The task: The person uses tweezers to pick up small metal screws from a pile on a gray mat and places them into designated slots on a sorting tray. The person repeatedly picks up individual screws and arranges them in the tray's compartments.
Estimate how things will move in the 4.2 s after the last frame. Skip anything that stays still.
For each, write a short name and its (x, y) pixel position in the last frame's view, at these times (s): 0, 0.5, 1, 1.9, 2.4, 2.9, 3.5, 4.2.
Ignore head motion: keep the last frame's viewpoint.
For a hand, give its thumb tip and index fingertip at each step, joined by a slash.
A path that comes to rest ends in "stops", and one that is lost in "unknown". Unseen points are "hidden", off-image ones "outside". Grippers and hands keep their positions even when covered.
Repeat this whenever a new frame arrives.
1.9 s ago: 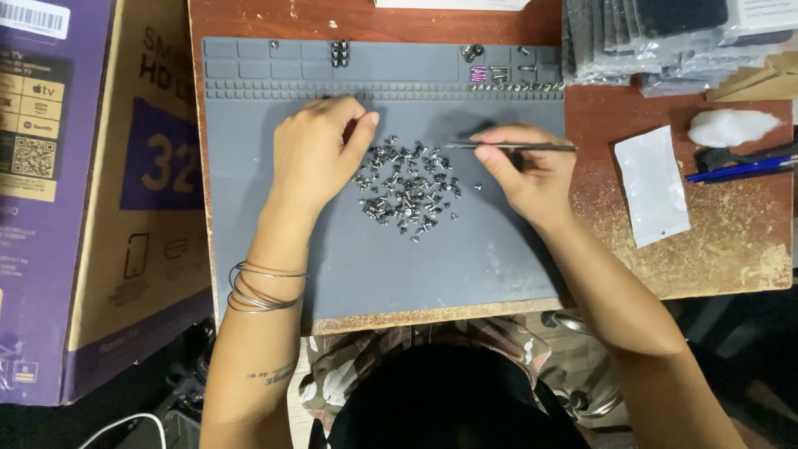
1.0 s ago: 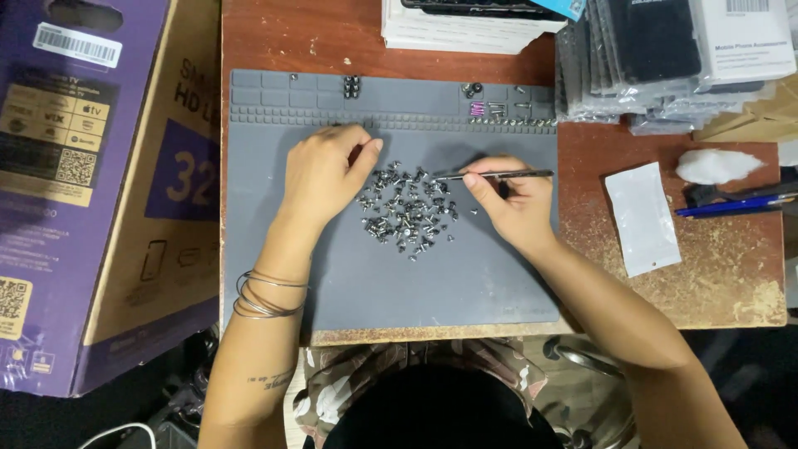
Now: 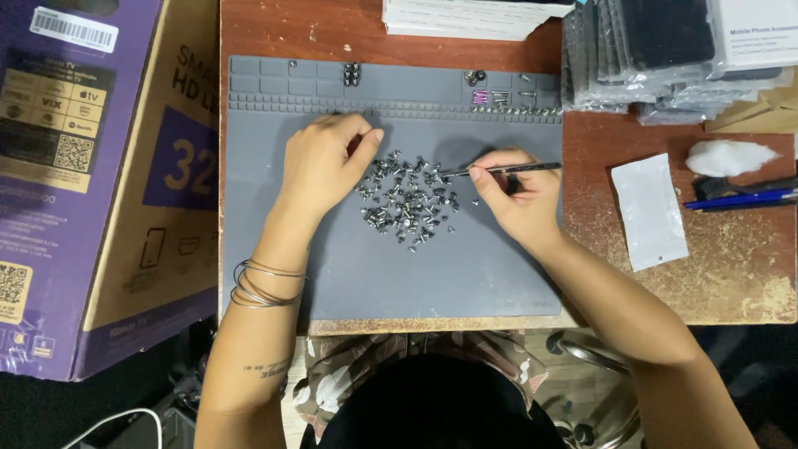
black metal tweezers: (503, 168) (501, 172) (499, 175) (476, 146) (350, 50) (335, 52) (340, 56) (458, 203)
small silver screw: hidden hidden hidden (420, 143) (312, 59) (306, 60) (306, 64) (315, 63)
right hand: (471, 167)/(475, 166) (469, 169)/(473, 168) (465, 172)/(469, 171) (444, 142)/(451, 138) (315, 50)/(322, 45) (306, 54)/(307, 49) (311, 56)/(309, 51) (424, 206)/(430, 203)

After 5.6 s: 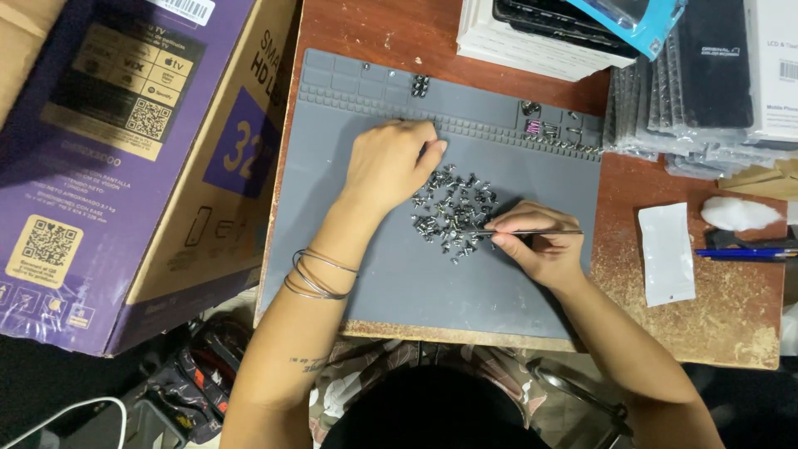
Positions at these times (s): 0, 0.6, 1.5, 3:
black metal tweezers: (524, 232) (529, 234) (501, 97) (505, 52)
small silver screw: hidden (475, 236) (438, 86) (397, 76)
right hand: (488, 232)/(493, 229) (490, 234)/(493, 233) (470, 91)/(477, 84) (474, 49)/(486, 36)

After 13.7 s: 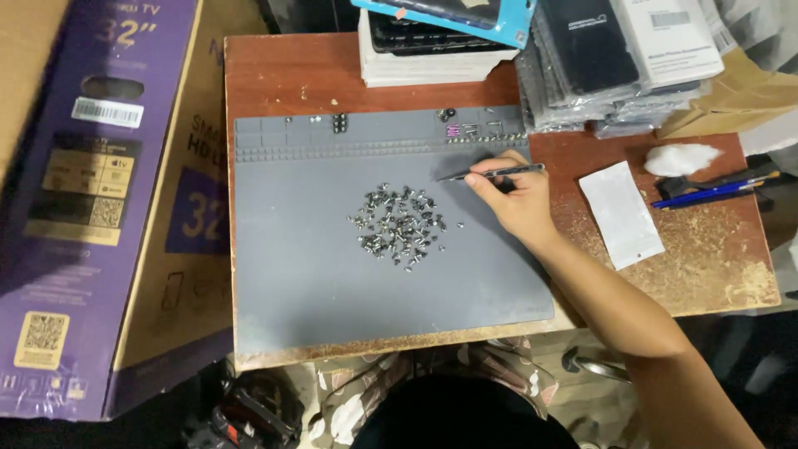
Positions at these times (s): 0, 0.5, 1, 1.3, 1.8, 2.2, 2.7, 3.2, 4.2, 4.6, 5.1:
black metal tweezers: (491, 172) (492, 171) (491, 169) (486, 180) (484, 176) (484, 178) (489, 171) (485, 175) (474, 194) stops
right hand: (467, 177)/(474, 168) (469, 175)/(475, 167) (468, 174)/(473, 166) (463, 183)/(466, 174) (462, 181)/(465, 172) (460, 183)/(463, 174) (466, 178)/(469, 169) (464, 183)/(465, 175) (448, 204)/(449, 201) stops

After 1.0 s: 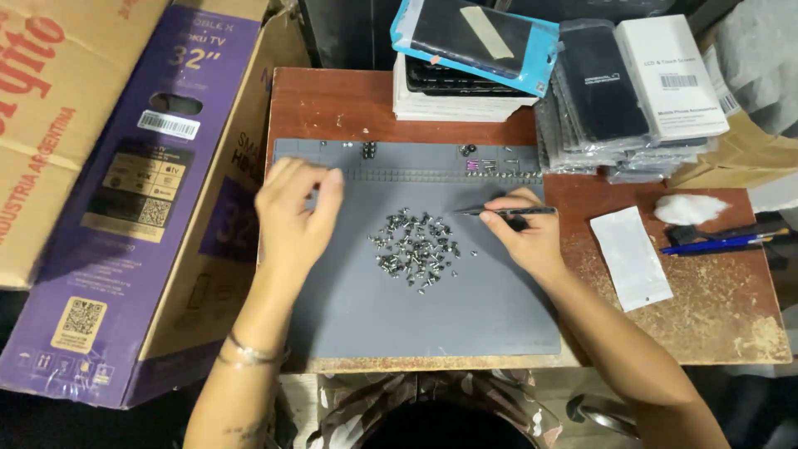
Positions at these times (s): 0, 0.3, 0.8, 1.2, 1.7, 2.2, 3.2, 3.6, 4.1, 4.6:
black metal tweezers: (504, 211) (498, 221) (496, 217) (496, 219) (501, 213) (498, 217) (486, 234) stops
left hand: (331, 174)/(332, 196) (350, 163)/(347, 186) (340, 170)/(340, 196) (352, 207)/(342, 223) unknown
right hand: (482, 214)/(487, 208) (476, 222)/(480, 214) (475, 220)/(478, 212) (473, 222)/(477, 214) (479, 218)/(483, 210) (477, 222)/(478, 215) (462, 241)/(462, 238) stops

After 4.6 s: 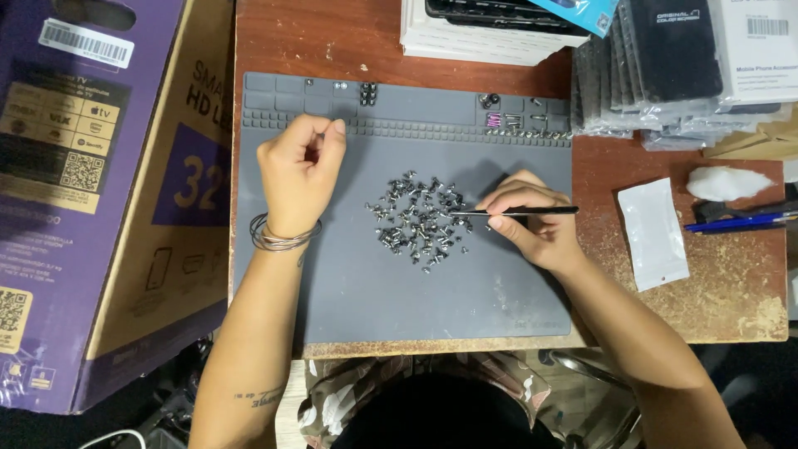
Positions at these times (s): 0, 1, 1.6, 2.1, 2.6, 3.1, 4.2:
black metal tweezers: (514, 212) (505, 220) (505, 214) (506, 211) (505, 212) (503, 211) (536, 178)
small metal screw: hidden hidden hidden hidden hidden (441, 214) (493, 135)
right hand: (482, 217)/(485, 213) (471, 227)/(477, 221) (470, 220)/(477, 213) (470, 218)/(477, 210) (468, 219)/(476, 211) (467, 218)/(474, 209) (507, 165)/(510, 165)

